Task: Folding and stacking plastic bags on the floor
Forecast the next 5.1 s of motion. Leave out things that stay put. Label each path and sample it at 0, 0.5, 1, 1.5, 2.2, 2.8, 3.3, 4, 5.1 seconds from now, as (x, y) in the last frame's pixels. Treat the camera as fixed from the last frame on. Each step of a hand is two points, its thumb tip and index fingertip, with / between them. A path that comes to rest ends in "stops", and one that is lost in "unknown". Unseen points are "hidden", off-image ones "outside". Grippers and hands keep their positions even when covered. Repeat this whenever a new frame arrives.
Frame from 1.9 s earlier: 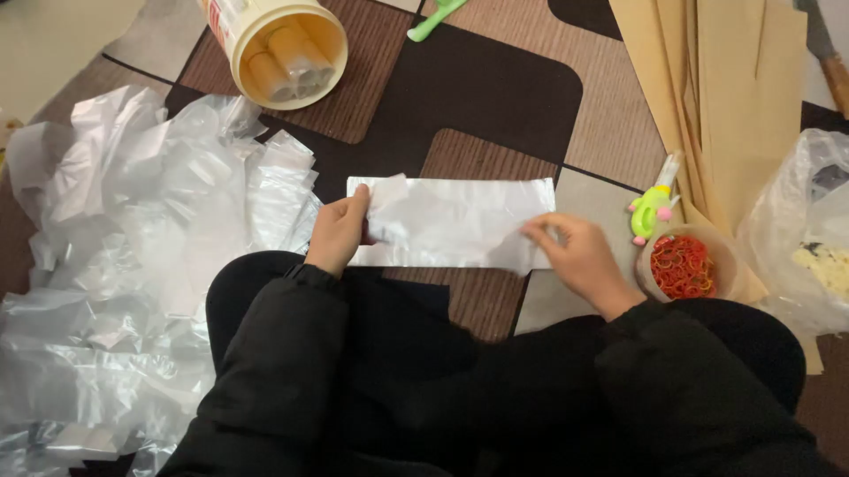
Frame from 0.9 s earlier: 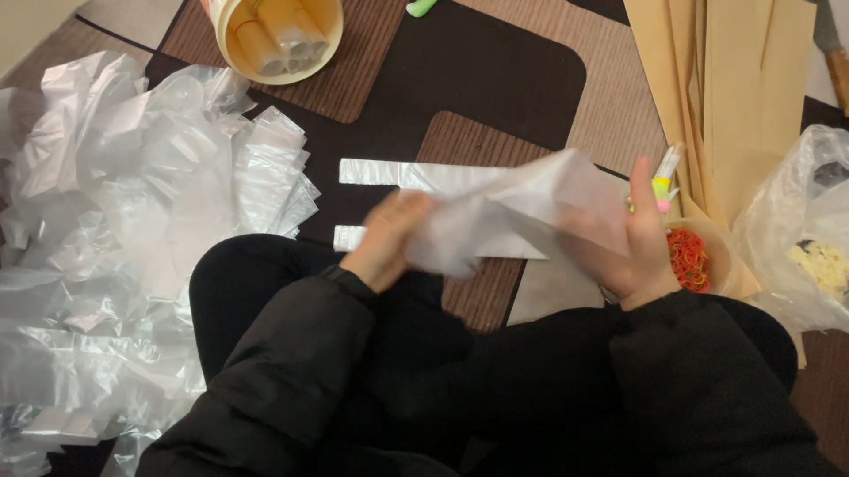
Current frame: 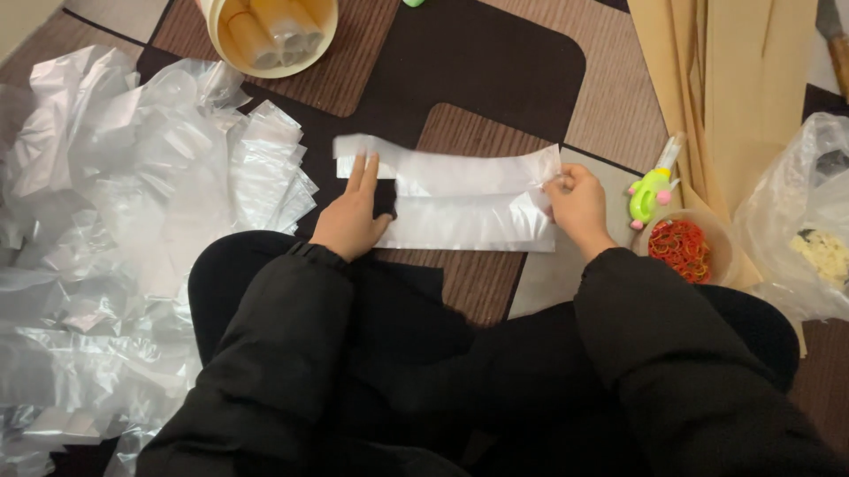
translucent white plastic bag: (458, 196) (460, 202) (460, 202) (460, 200) (461, 201) (479, 214) stops
left hand: (387, 223)/(375, 156) (369, 215)/(367, 181) (370, 200)/(369, 180) (399, 212)/(393, 201) (393, 208)/(391, 198) (493, 168)/(498, 157) (492, 172)/(504, 159) (201, 232)/(179, 228) (375, 193)/(393, 198)
right hand: (550, 186)/(553, 174) (543, 194)/(551, 186) (537, 194)/(553, 186) (549, 207)/(557, 198) (554, 203)/(557, 193) (509, 305)/(513, 271) (504, 290)/(508, 261) (519, 267)/(511, 271) (566, 182)/(567, 156)

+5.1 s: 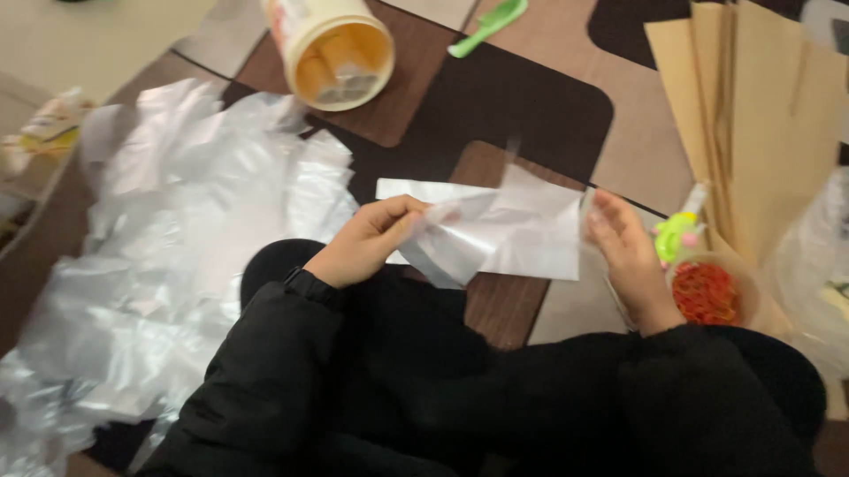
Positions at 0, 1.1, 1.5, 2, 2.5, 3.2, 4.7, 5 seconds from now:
translucent white plastic bag: (491, 228) (510, 221) (492, 227) (493, 230) stops
left hand: (418, 213)/(433, 219) (446, 210)/(431, 212) (405, 208)/(378, 192) (422, 239)/(427, 226) (425, 242)/(425, 211) (428, 254)/(425, 245) (424, 244)/(420, 218) (425, 243)/(420, 210)
right hand: (594, 219)/(596, 195) (602, 214)/(587, 189) (584, 241)/(578, 203) (576, 247)/(577, 212) (573, 249)/(578, 217) (572, 248)/(578, 218) (581, 242)/(583, 223) (581, 241)/(583, 221)

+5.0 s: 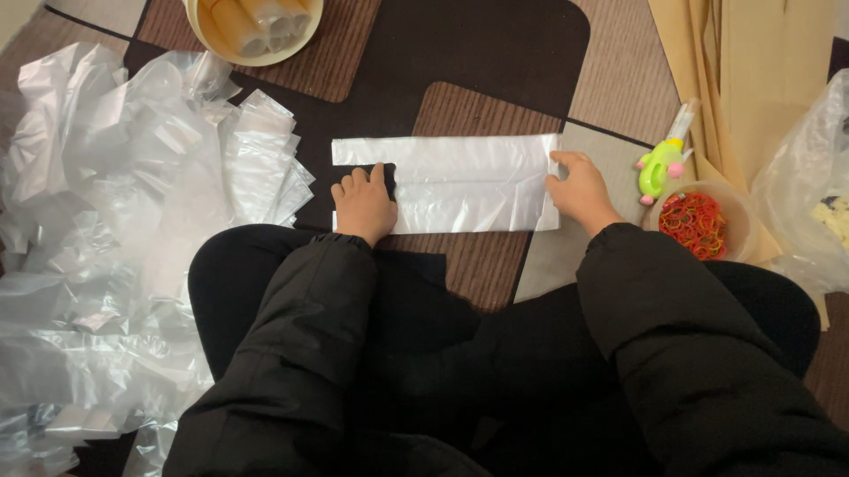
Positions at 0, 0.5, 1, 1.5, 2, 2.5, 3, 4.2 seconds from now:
left hand: (386, 203)/(376, 168) (389, 195)/(380, 175) (408, 189)/(391, 177) (406, 190)/(390, 176) (542, 187)/(553, 154) (478, 178)/(463, 152) (397, 182)/(370, 162) (392, 155)/(397, 149)
right hand: (552, 180)/(553, 157) (543, 184)/(546, 160) (557, 180)/(557, 154) (559, 170)/(566, 150) (550, 158)/(563, 169) (544, 166)/(562, 172) (545, 167)/(566, 171) (464, 243)/(465, 224)

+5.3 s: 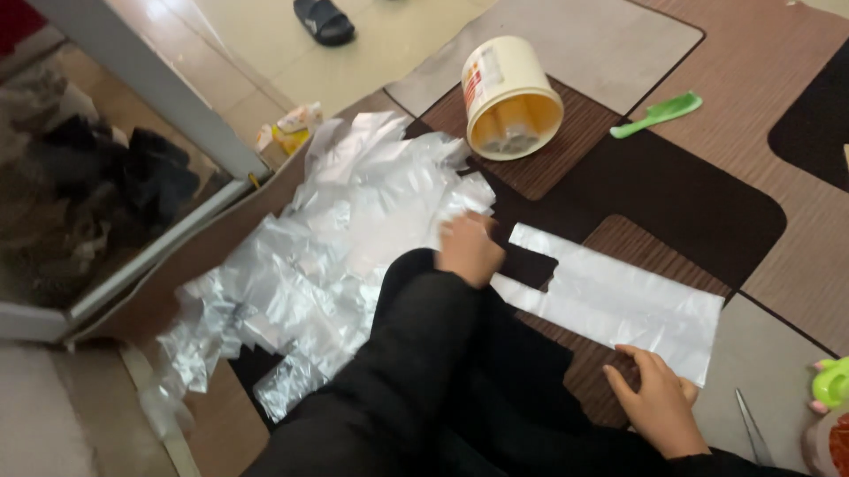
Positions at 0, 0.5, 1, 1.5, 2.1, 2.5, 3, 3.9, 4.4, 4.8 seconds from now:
translucent white plastic bag: hidden hidden (377, 207) (478, 262) (393, 210) (379, 178) (492, 256) (609, 304) stops
left hand: (485, 246)/(493, 233) (389, 248)/(384, 253) (371, 167)/(360, 175) (501, 205)/(499, 201) (352, 163)/(358, 170) (336, 136)/(343, 152) (457, 162)/(505, 187) (537, 249)/(518, 235) (536, 303)/(534, 291) (529, 295)/(534, 299)
right hand: (610, 366)/(614, 349) (607, 367)/(612, 353) (602, 365)/(603, 348) (521, 300)/(566, 245) (579, 317)/(593, 287) (499, 270)/(515, 236) (613, 262)/(603, 243) (712, 303)/(726, 299) (708, 338)/(744, 317) (723, 339)/(756, 315)

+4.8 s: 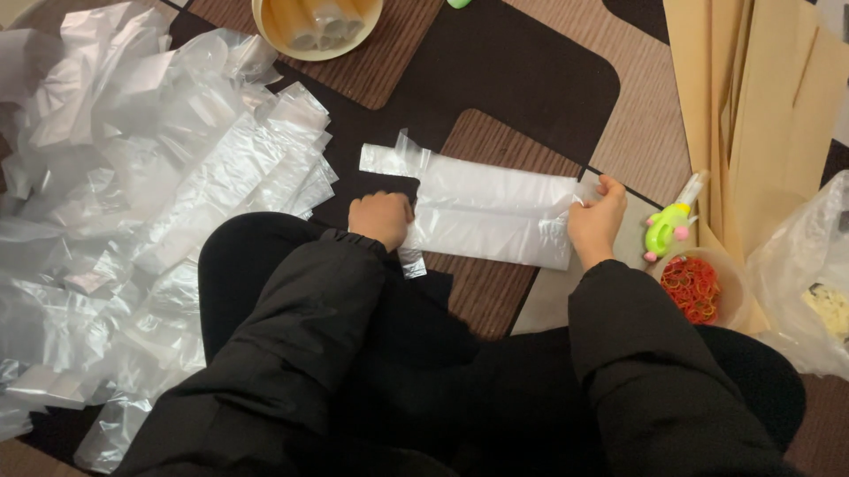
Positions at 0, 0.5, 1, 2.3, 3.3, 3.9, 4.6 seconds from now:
left hand: (401, 221)/(407, 223) (403, 240)/(399, 236) (384, 175)/(382, 161) (423, 213)/(413, 210) (423, 215)/(415, 211) (466, 177)/(469, 153) (466, 180)/(469, 164)
right hand: (580, 212)/(603, 182) (582, 209)/(603, 179) (579, 211)/(599, 182) (583, 205)/(594, 197) (569, 212)/(574, 212) (493, 262)/(484, 251) (471, 291)/(463, 256)

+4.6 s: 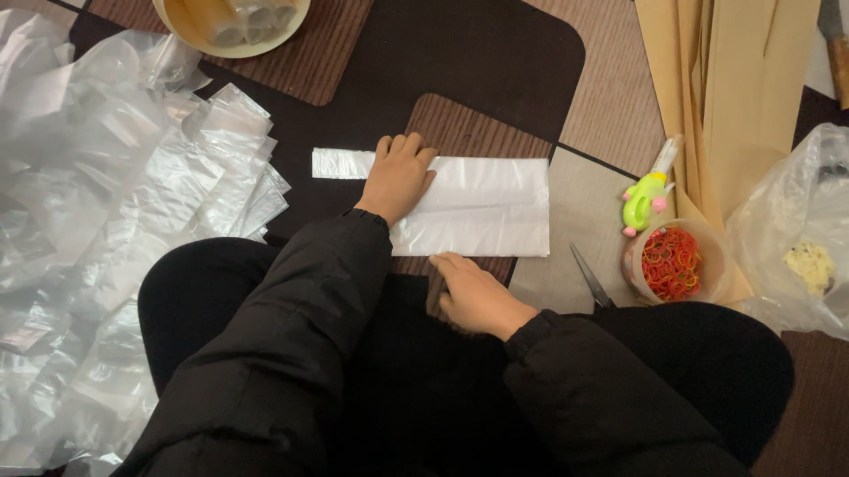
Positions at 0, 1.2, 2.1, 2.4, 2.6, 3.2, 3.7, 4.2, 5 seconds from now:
translucent white plastic bag: hidden hidden hidden hidden hidden (294, 148) (441, 220) (449, 198) (451, 202)
left hand: (431, 174)/(431, 156) (380, 206)/(383, 197) (362, 171)/(378, 142) (246, 158)/(229, 147) (216, 214)/(151, 186) (296, 180)/(274, 169) (426, 239)/(414, 228) (359, 181)/(366, 176) (365, 218)/(351, 174)
right hand: (445, 296)/(434, 258) (542, 219)/(539, 209) (545, 213)/(545, 206) (566, 187)/(579, 177) (575, 190)/(590, 168) (512, 221)/(516, 195) (517, 215)/(539, 230) (543, 202)/(547, 197) (536, 221)/(541, 190)

